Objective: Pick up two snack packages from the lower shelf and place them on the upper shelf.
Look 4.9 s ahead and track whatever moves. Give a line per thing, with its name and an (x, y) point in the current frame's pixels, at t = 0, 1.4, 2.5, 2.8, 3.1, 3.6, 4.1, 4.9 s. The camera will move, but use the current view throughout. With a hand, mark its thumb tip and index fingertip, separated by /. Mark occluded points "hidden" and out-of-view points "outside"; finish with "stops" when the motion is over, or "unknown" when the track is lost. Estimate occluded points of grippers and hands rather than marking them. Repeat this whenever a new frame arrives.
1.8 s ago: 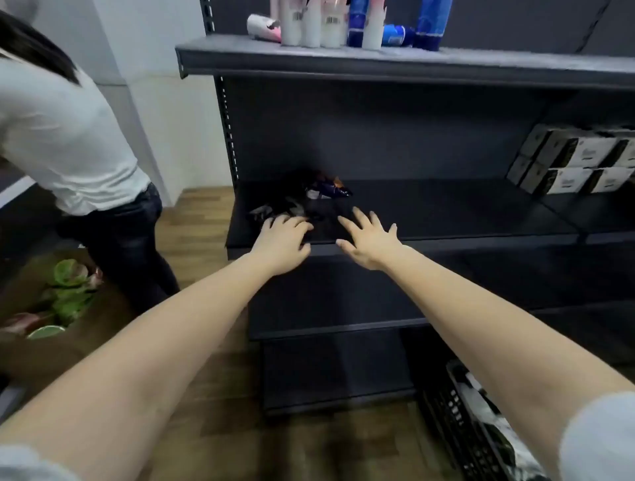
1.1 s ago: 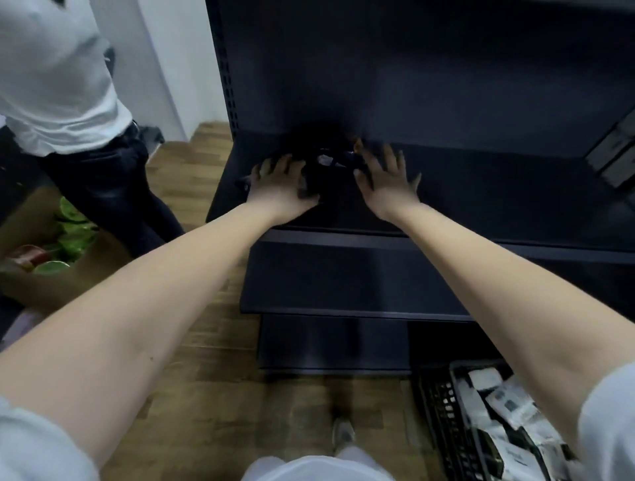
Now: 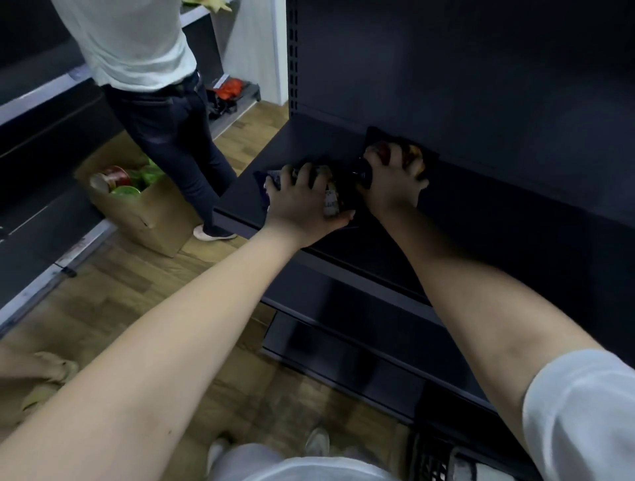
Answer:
blue chip bag: (303, 191) (154, 217) outside outside hidden hidden hidden hidden
blue chip bag: (395, 162) (233, 193) outside outside outside hidden hidden hidden
left hand: (351, 210)/(325, 166) (180, 243)/(157, 195) outside outside unknown
right hand: (354, 182)/(367, 153) (229, 218)/(230, 184) outside outside outside unknown

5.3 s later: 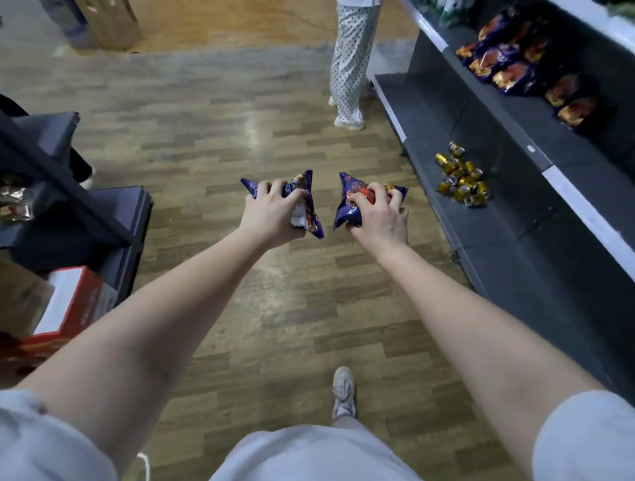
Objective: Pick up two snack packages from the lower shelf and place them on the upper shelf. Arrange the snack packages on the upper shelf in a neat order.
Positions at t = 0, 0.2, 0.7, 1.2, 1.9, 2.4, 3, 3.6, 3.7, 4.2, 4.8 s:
blue chip bag: (295, 202) (342, 176) (420, 138) (505, 50) outside outside outside outside outside outside outside
blue chip bag: (365, 199) (395, 171) (471, 148) (565, 72) outside outside outside outside outside outside outside
left hand: (302, 232)/(301, 191) (349, 204)/(348, 165) (421, 165)/(425, 134) (500, 78)/(511, 47) outside outside outside outside outside outside outside
right hand: (348, 225)/(353, 199) (384, 192)/(387, 168) (461, 162)/(468, 139) (550, 82)/(562, 62) outside outside outside outside outside outside outside

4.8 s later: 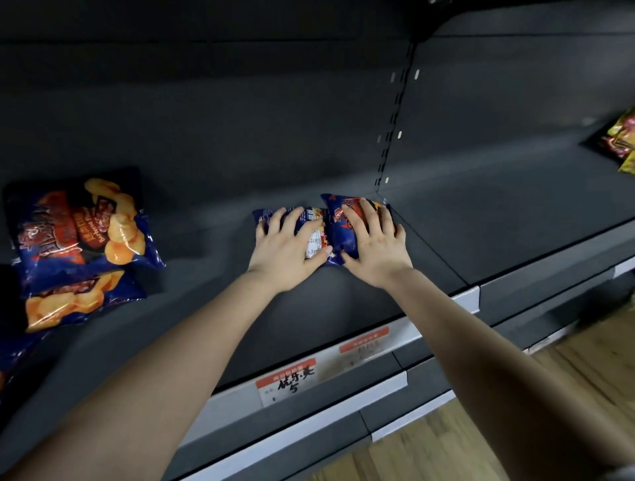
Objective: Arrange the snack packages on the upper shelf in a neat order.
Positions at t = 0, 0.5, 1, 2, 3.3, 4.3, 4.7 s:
blue chip bag: (300, 231) (300, 235) (314, 238) stops
blue chip bag: (352, 224) (352, 219) (361, 224) (360, 241) (402, 172) (394, 176) (400, 175)
left hand: (326, 245)/(316, 217) (328, 249)/(316, 221) (356, 187)/(348, 177) (345, 176)/(333, 181) (397, 196)/(371, 160) (344, 212)/(337, 184) (334, 200)/(332, 181)
right hand: (339, 252)/(347, 205) (335, 246)/(343, 198) (365, 201)/(362, 176) (374, 193)/(374, 207) (398, 200)/(411, 151) (379, 211)/(381, 169) (374, 187)/(367, 145)

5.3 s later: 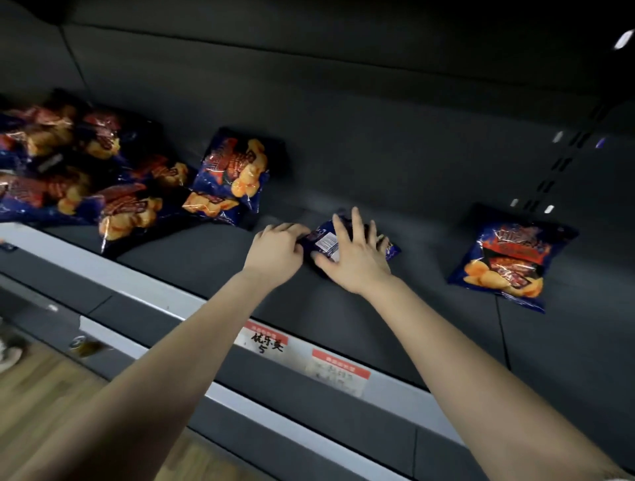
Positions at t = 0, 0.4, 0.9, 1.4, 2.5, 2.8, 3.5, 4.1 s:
blue chip bag: (342, 241) (342, 240) (347, 246) (385, 220) (415, 270) (464, 242) (499, 283) (505, 283)
left hand: (292, 244)/(308, 229) (288, 251)/(307, 227) (290, 256)/(311, 230) (349, 202)/(330, 181) (420, 230)/(419, 165) (437, 227)/(420, 217) (489, 274)/(492, 261) (436, 276)/(439, 253)
right hand: (313, 252)/(337, 212) (314, 262)/(336, 216) (321, 263)/(340, 228) (401, 206)/(410, 197) (449, 241)/(466, 233) (512, 258)/(521, 254) (461, 296)/(533, 258) (457, 284)/(522, 253)

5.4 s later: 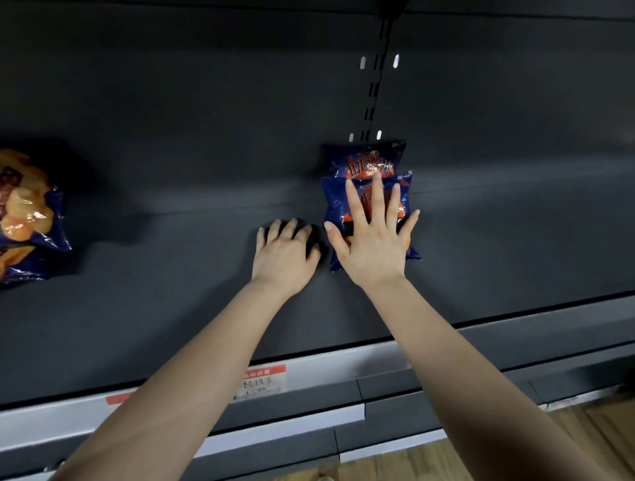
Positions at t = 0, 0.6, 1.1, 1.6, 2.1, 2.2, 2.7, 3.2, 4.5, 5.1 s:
blue chip bag: (369, 218) (367, 206) stops
blue chip bag: (25, 198) (25, 198) (25, 198) (25, 198) (33, 217) (30, 215) outside (147, 217) (386, 258) (380, 255)
left hand: (315, 243)/(309, 221) (188, 242)/(172, 216) outside outside outside outside outside (28, 185)/(46, 153) (304, 263)/(303, 239) (302, 265)/(301, 241)
right hand: (329, 222)/(350, 182) (179, 221)/(182, 178) outside outside outside outside outside (83, 230)/(113, 162) (362, 259)/(386, 211) (338, 252)/(372, 207)

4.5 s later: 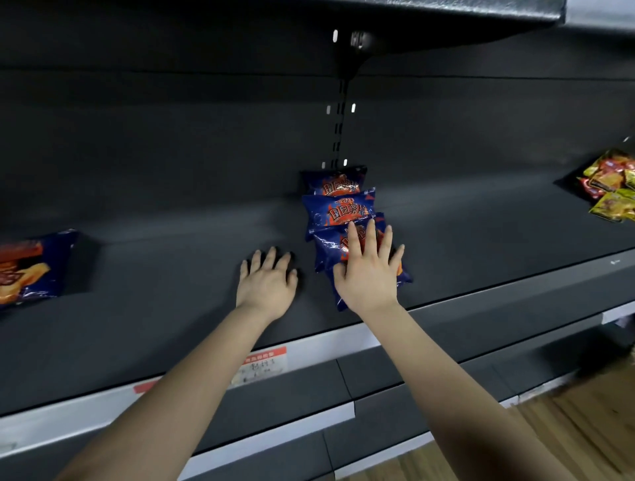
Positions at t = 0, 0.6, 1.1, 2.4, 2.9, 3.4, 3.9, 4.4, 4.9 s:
left hand: (292, 268)/(289, 249) (291, 270)/(288, 251) (290, 269)/(287, 250) (182, 287)/(172, 253) outside outside outside outside outside
right hand: (340, 259)/(356, 220) (320, 256)/(344, 218) (340, 244)/(360, 215) (161, 253)/(169, 227) outside outside outside outside outside

